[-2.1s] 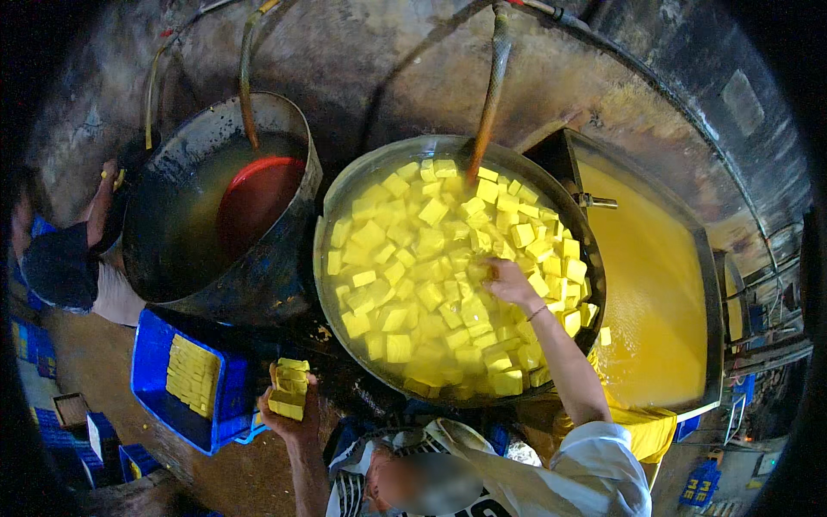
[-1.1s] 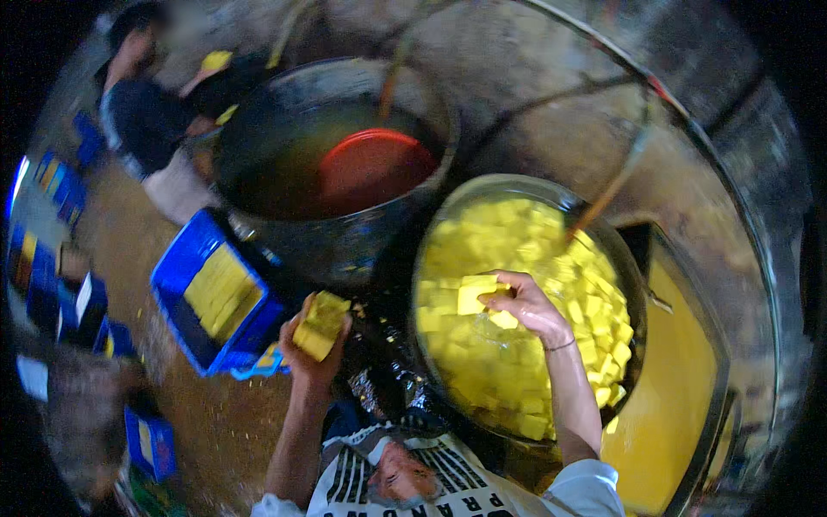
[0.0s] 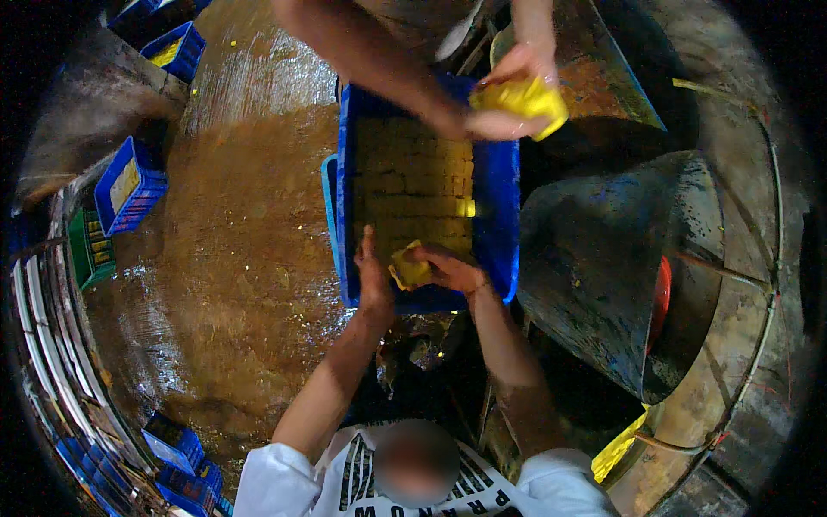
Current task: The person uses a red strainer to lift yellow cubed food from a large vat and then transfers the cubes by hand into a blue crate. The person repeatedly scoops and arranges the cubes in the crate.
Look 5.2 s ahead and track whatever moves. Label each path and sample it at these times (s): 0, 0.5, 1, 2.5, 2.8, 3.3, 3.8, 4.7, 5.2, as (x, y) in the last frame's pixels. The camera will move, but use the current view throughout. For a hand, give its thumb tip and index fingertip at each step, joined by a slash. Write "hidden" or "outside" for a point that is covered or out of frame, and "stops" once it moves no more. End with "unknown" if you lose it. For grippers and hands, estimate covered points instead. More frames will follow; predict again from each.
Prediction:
stack of yellow tofu cubes: hidden hidden hidden hidden (603, 432) (604, 447) (632, 427) (650, 428) (588, 367)
left hand: (362, 239)/(388, 235) (331, 268)/(324, 254) (591, 386)/(596, 375) (581, 418)/(585, 416) (601, 439)/(608, 428) (611, 426)/(610, 431) (642, 414)/(644, 421) (655, 420)/(667, 416) (587, 364)/(597, 337)
right hand: (418, 261)/(407, 256) (398, 266)/(401, 258) (570, 434)/(581, 418) (592, 439)/(598, 431) (599, 455)/(603, 447) (617, 455)/(619, 451) (603, 426)/(611, 417) (613, 422)/(612, 412) (606, 433)/(610, 416)

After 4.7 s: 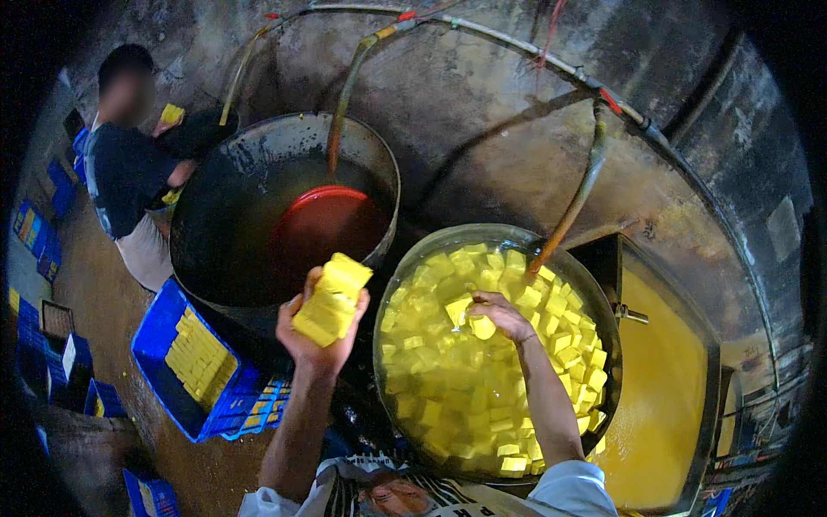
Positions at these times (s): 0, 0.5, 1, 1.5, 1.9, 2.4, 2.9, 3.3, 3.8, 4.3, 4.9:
stack of yellow tofu cubes: (332, 300) (221, 351) (202, 389) (218, 392) (240, 408) hidden hidden hidden hidden hidden hidden
stack of yellow tofu cubes: hidden hidden hidden hidden hidden hidden hidden hidden hidden (466, 304) (483, 312)
left hand: (299, 297)/(318, 271) (200, 354)/(209, 333) (197, 378)/(203, 365) (194, 415)/(207, 408) (187, 433)/(195, 424) (194, 352)/(204, 341) (455, 365)/(471, 353) (458, 362)/(472, 348) (463, 340)/(473, 329) (471, 287)/(475, 289) (474, 292)/(489, 292)
right hand: (469, 309)/(468, 302) (229, 374)/(231, 359) (191, 383)/(184, 357) (213, 385)/(218, 389) (223, 389)/(229, 388) (225, 385)/(225, 371) (502, 379)/(509, 369) (506, 367)/(503, 352) (484, 268)/(488, 270) (519, 284)/(517, 279) (486, 300)/(499, 292)

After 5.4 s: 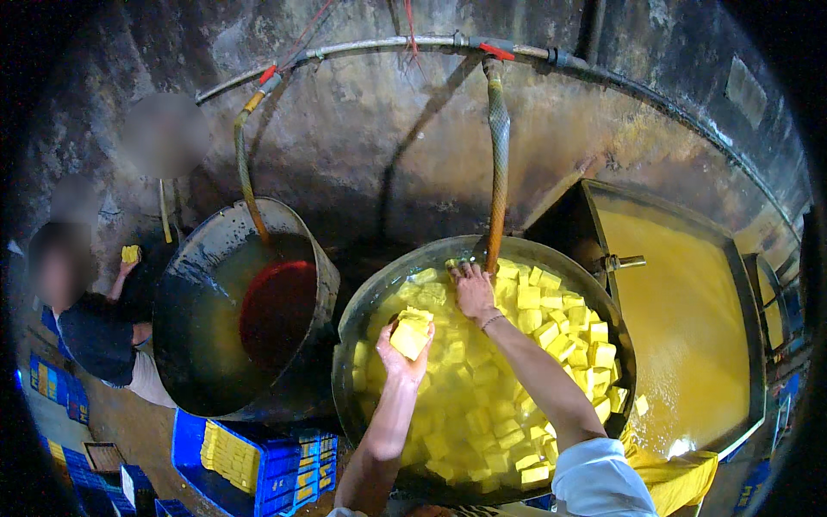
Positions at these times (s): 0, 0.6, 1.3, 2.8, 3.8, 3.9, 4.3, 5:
stack of yellow tofu cubes: (411, 333) (381, 348) (236, 440) (272, 478) hidden hidden hidden hidden
left hand: (389, 323)/(403, 312) (365, 336)/(382, 320) (224, 454)/(223, 427) (248, 492)/(255, 484) (320, 431)/(312, 417) (390, 408)/(386, 389) (429, 377)/(425, 370) (425, 345)/(405, 328)
right hand: (459, 288)/(453, 268) (446, 271)/(452, 266) (366, 371)/(362, 363) (266, 457)/(273, 449) (369, 409)/(372, 379) (441, 376)/(446, 353) (464, 377)/(465, 365) (436, 312)/(439, 312)

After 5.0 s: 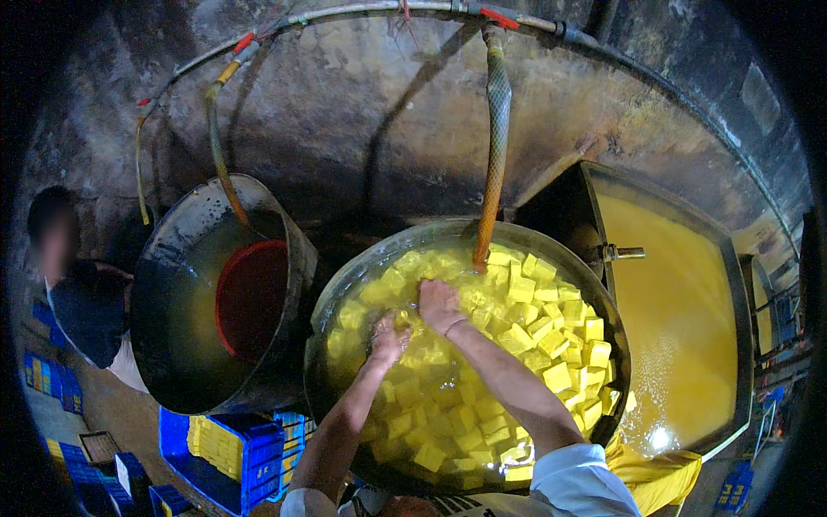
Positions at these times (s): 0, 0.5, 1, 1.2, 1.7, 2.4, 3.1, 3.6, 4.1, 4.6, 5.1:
stack of yellow tofu cubes: (402, 319) (402, 313) (410, 326) (389, 313) (338, 317) (228, 414) (214, 478) (226, 472) (242, 461) (241, 473) (232, 471)
left hand: (411, 330)/(390, 311) (386, 301)/(398, 292) (392, 313)/(415, 302) (354, 314)/(374, 293) (304, 322)/(318, 292) (200, 429)/(198, 394) (215, 477)/(213, 460) (215, 473)/(217, 458) (259, 466)/(258, 465) (261, 481)/(248, 481) (248, 446)/(232, 431)
right hand: (423, 295)/(426, 296) (442, 313)/(443, 300) (402, 324)/(414, 304) (447, 307)/(456, 286) (452, 311)/(446, 299) (409, 328)/(407, 320) (198, 488)/(195, 475) (219, 471)/(227, 466) (234, 465)/(239, 465) (225, 473)/(228, 466) (294, 469)/(284, 445)

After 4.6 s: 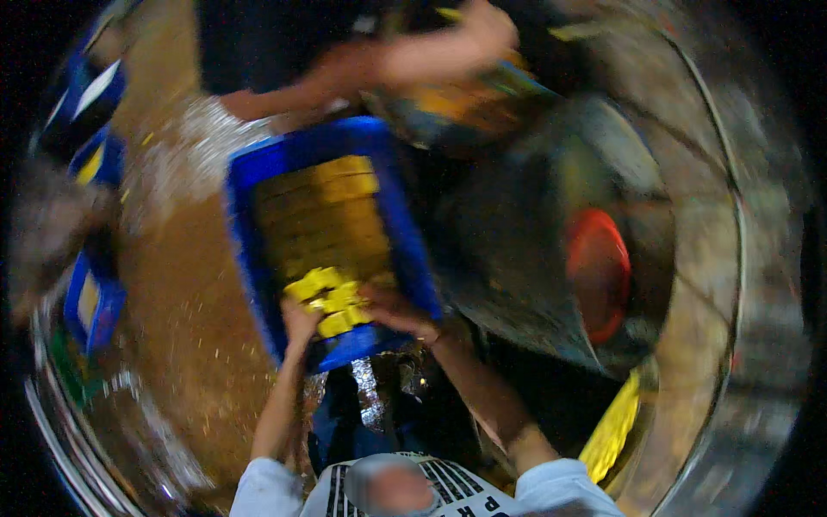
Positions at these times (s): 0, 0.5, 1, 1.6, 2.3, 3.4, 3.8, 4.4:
single yellow tofu cube: hidden hidden hidden hidden (610, 392) (623, 413) (633, 407) (214, 383)
left hand: (315, 312)/(291, 291) (593, 419)/(605, 404) (554, 415)/(556, 409) (587, 381)/(587, 359) (616, 382)/(616, 385) (621, 420)/(630, 406) (630, 411)/(632, 398) (223, 394)/(206, 379)
right hand: (356, 312)/(350, 296) (591, 451)/(598, 431) (568, 432)/(572, 422) (602, 380)/(603, 382) (625, 419)/(626, 411) (619, 421)/(626, 412) (630, 435)/(633, 428) (607, 437)/(608, 426)

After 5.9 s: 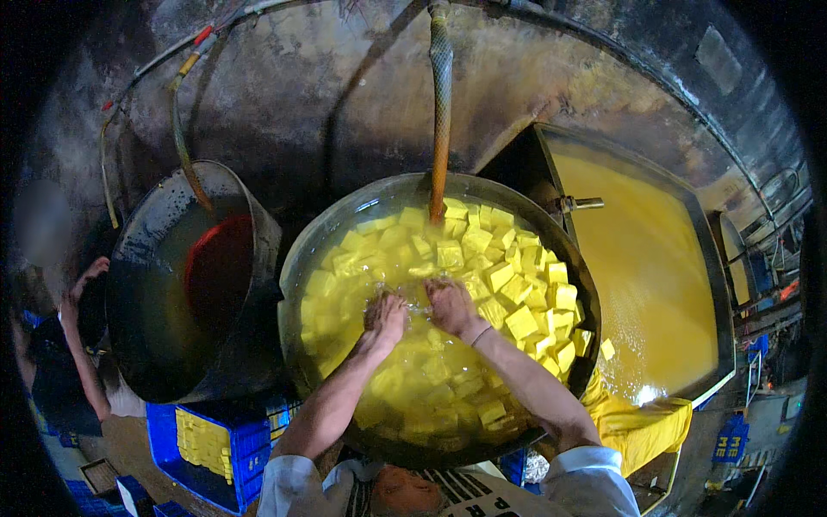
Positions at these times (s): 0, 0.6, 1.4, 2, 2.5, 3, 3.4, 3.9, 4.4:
stack of yellow tofu cubes: hidden (431, 311) (362, 290) (370, 270) (376, 270) (308, 281) (294, 306) (192, 435) (204, 455)
left hand: (394, 313)/(396, 297) (422, 322)/(430, 297) (361, 290)/(357, 281) (350, 261)/(362, 254) (361, 266)/(378, 244) (279, 279)/(293, 257) (260, 313)/(273, 289) (179, 447)/(176, 422) (204, 449)/(206, 433)
right hand: (431, 316)/(431, 290) (452, 301)/(451, 283) (383, 269)/(383, 258) (399, 264)/(401, 250) (367, 276)/(374, 254) (471, 327)/(461, 307) (455, 275)/(453, 257) (294, 380)/(280, 350) (193, 467)/(187, 454)

